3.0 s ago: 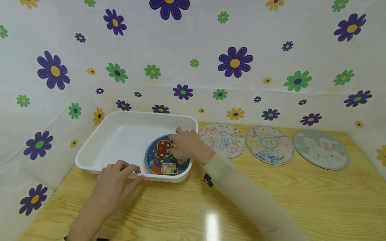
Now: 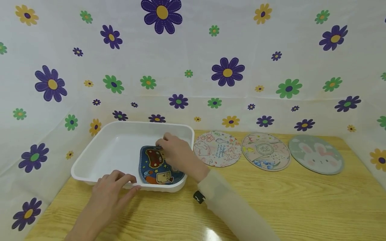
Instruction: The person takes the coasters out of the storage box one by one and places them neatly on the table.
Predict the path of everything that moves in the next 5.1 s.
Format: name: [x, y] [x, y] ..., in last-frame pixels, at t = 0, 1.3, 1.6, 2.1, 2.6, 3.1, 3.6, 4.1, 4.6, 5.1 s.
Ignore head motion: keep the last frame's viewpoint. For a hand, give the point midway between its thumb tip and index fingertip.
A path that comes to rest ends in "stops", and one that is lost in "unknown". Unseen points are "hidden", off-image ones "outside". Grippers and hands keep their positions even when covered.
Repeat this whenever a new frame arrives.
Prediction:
dark blue cartoon toast coaster: [161, 165] [158, 165] [158, 163] [158, 160] [158, 167] [159, 161] [161, 155] [168, 147] [180, 149] [179, 148]
right hand: [157, 148] [152, 146] [153, 144] [157, 138] [154, 154] [154, 142] [162, 134] [174, 130] [182, 132] [185, 133]

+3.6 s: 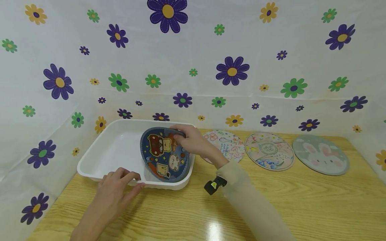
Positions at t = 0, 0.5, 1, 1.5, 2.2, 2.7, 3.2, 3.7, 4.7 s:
dark blue cartoon toast coaster: [165, 153] [172, 145] [184, 148] [183, 147] [190, 142] [203, 142] [222, 142] [238, 149] [278, 164]
right hand: [166, 132] [178, 128] [186, 131] [189, 131] [202, 132] [215, 133] [233, 134] [248, 142] [283, 160]

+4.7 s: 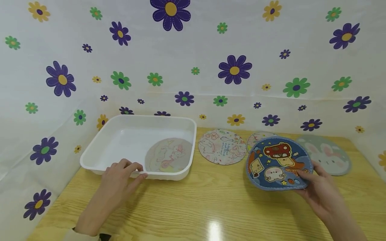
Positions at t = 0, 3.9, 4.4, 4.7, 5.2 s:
dark blue cartoon toast coaster: [280, 163] [317, 197] stops
right hand: [285, 160] [331, 191] unknown

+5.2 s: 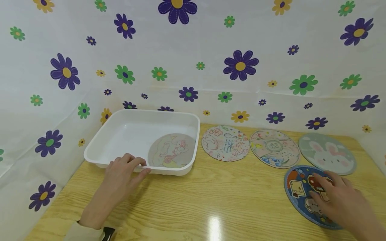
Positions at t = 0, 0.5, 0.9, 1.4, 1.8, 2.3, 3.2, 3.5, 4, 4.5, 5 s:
right hand: [298, 182] [272, 177] [258, 171] [242, 164] [224, 156] [202, 150] [174, 142] [167, 143] [165, 139] [166, 136] [166, 134]

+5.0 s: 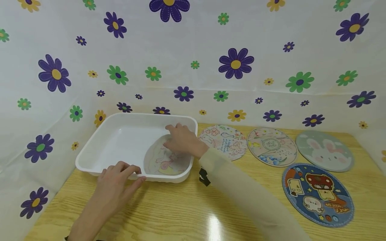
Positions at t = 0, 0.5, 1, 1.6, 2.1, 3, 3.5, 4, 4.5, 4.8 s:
pale pink moon and bunny coaster: [167, 156] [166, 157] [163, 157] [161, 150] [162, 142] [173, 135] [186, 137] [202, 141] [217, 146] [222, 150]
right hand: [162, 135] [165, 145] [158, 142] [163, 137] [168, 128] [183, 126] [196, 130] [210, 135] [224, 141] [230, 144]

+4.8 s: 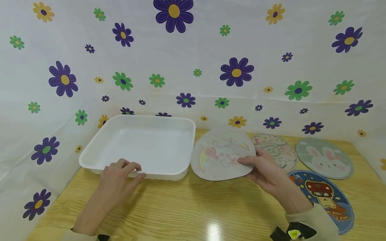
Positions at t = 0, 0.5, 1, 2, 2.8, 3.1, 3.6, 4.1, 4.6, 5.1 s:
pale pink moon and bunny coaster: [223, 154] [229, 158] [239, 164] [244, 179] [248, 185] [249, 188] [251, 192] stops
right hand: [231, 149] [237, 151] [245, 159] [249, 171] [253, 177] [254, 179] [255, 182] [258, 182] [260, 178] [261, 173]

